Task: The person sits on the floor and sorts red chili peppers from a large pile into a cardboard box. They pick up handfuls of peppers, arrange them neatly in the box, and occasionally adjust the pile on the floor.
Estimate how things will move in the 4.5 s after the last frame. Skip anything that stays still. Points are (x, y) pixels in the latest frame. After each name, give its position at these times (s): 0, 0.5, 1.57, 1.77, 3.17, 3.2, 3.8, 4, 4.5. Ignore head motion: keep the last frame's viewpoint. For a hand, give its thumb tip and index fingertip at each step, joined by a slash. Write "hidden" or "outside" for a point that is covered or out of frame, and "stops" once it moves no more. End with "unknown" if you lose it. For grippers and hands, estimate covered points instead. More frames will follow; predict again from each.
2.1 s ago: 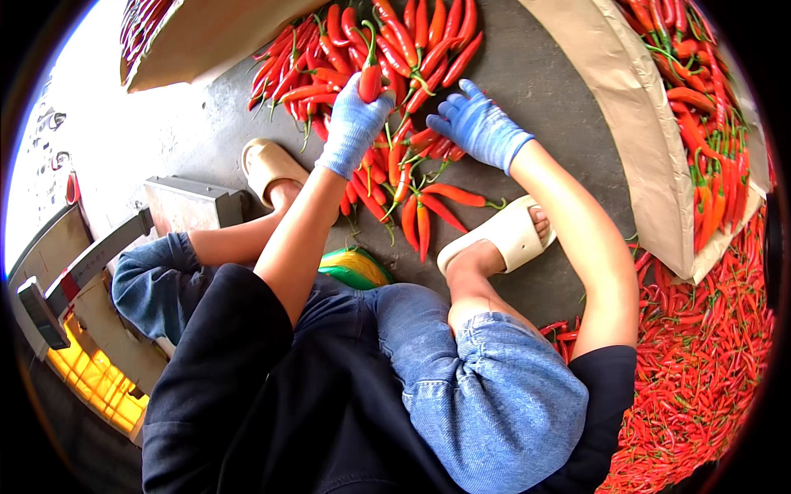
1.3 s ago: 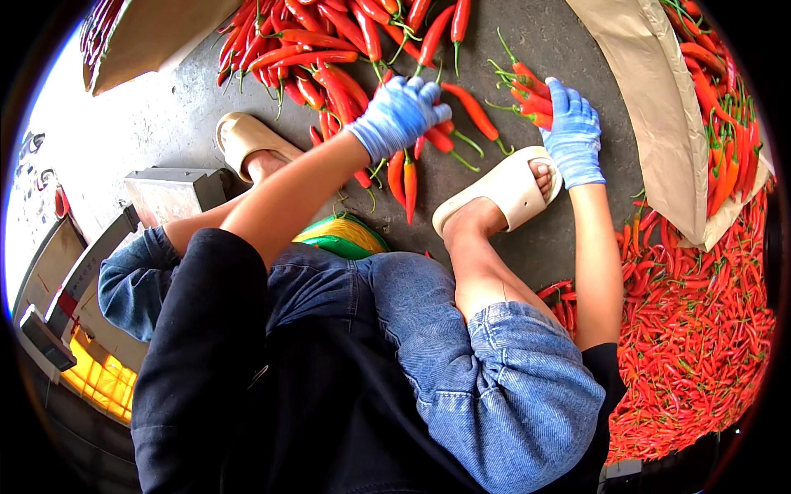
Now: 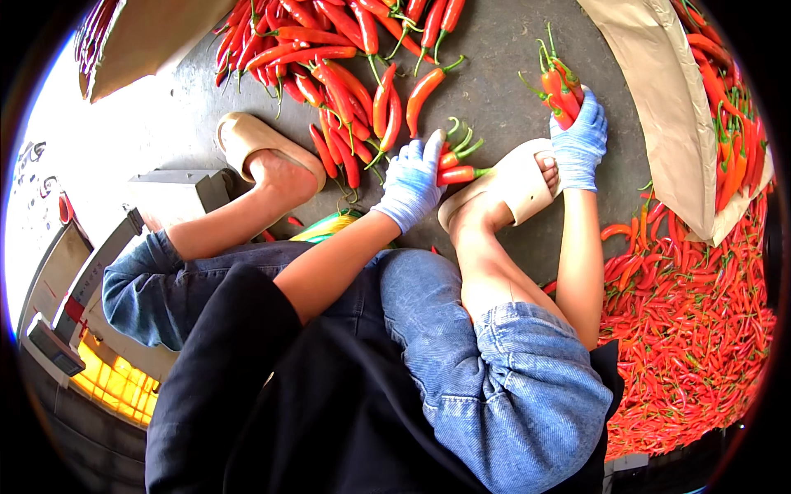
bunch of red chili peppers: (450, 165) (457, 97) (430, 63) (443, 58) (573, 32) (570, 33) (561, 47) (517, 47) (485, 68)
small bunch of orange-red chili peppers: hidden hidden hidden hidden hidden hidden (623, 74) (752, 162) hidden
left hand: (437, 178)/(438, 135) (437, 102)/(443, 64) (449, 60)/(442, 38) (455, 66)/(447, 40) (609, 62)/(594, 31) (608, 63)/(594, 32) (574, 49)/(574, 57) (544, 47)/(545, 60) (511, 65)/(508, 73)

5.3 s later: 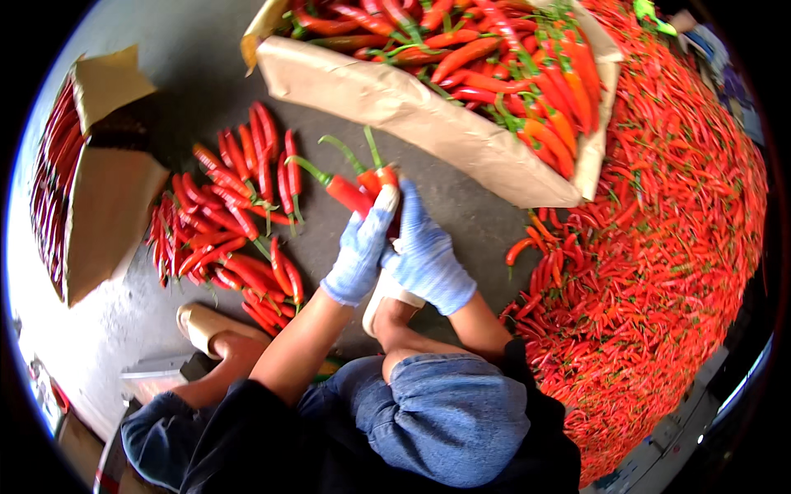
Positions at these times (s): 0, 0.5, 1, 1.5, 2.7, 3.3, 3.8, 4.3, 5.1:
bunch of red chili peppers: (371, 195) (569, 123) (577, 101) (566, 110) hidden hidden hidden hidden hidden
pair of orange-red chili peppers: hidden hidden hidden hidden (329, 232) (356, 236) (349, 236) (349, 227) (363, 246)
left hand: (385, 194)/(397, 189) (420, 249)/(411, 215) (403, 246)/(401, 220) (403, 260)/(401, 244) (297, 302)/(292, 282) (311, 311)/(320, 297) (295, 279)/(291, 263) (289, 279)/(280, 263) (301, 286)/(295, 266)
right hand: (381, 236)/(403, 175) (562, 152)/(581, 116) (582, 99)/(596, 86) (579, 61)/(582, 49) (329, 221)/(309, 221) (370, 221)/(339, 218) (362, 235)/(347, 229) (330, 271)/(336, 274) (376, 239)/(350, 233)

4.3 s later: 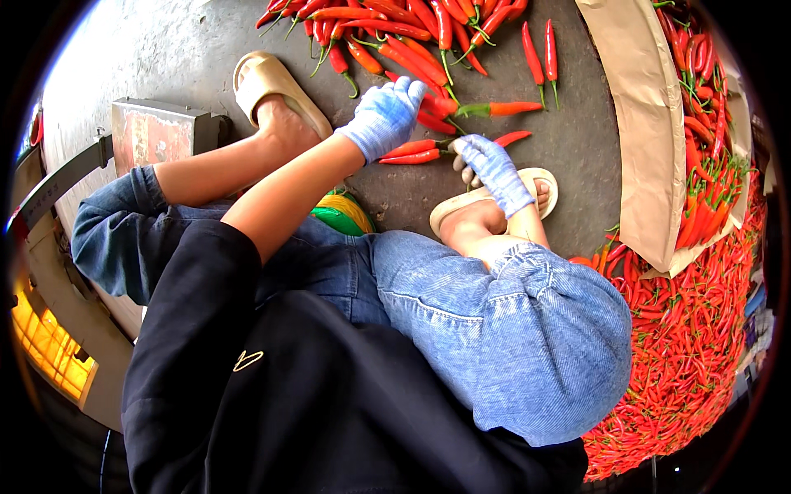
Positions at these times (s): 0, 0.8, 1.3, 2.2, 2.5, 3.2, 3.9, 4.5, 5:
bunch of long red chili peppers: (423, 130) (415, 141) (427, 147) (415, 140) (481, 105) (516, 111) (568, 87) (681, 58) (666, 24)
pair of orange-red chili peppers: (509, 125) (492, 148) (519, 160) (519, 76) (505, 134) hidden hidden hidden hidden
left hand: (409, 113)/(416, 93) (408, 130)/(418, 109) (411, 169)/(420, 130) (405, 160)/(413, 126) (505, 127)/(490, 89) (511, 138)/(529, 86) (576, 115)/(595, 72) (662, 36)/(688, 47) outside
right hand: (457, 141)/(455, 148) (506, 153)/(493, 129) (529, 166)/(531, 146) (530, 81)/(520, 59) (482, 138)/(493, 117) (511, 119)/(538, 97) (541, 103)/(544, 85) (695, 98)/(674, 61) (657, 37)/(695, 38)

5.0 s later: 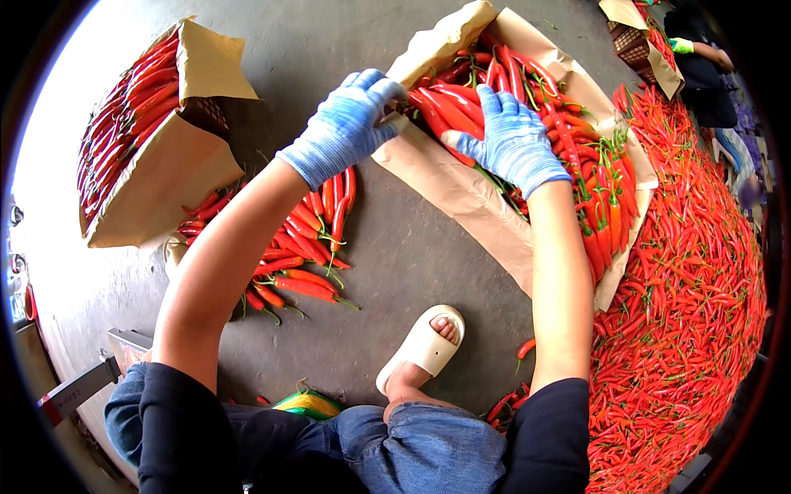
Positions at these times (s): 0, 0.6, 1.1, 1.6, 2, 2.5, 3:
bunch of long red chili peppers: (450, 114) (460, 109) (456, 106) (454, 96) (468, 116) stops
slender red chili pepper: hidden hidden hidden (327, 259) (344, 250) (391, 261) (383, 278)
long red chili pepper: hidden hidden hidden (307, 285) (307, 285) (307, 285) (344, 320)
left hand: (391, 120)/(401, 92) (422, 109)/(425, 97) (418, 110)/(415, 97) (229, 244)/(225, 247) (284, 285)/(260, 287) (324, 309)/(324, 311) (343, 317)/(347, 308)
right hand: (451, 136)/(490, 85) (461, 131)/(487, 95) (455, 126)/(463, 90) (457, 104)/(465, 65) (327, 296)/(332, 273) (379, 283)/(385, 267) (349, 333)/(352, 338)

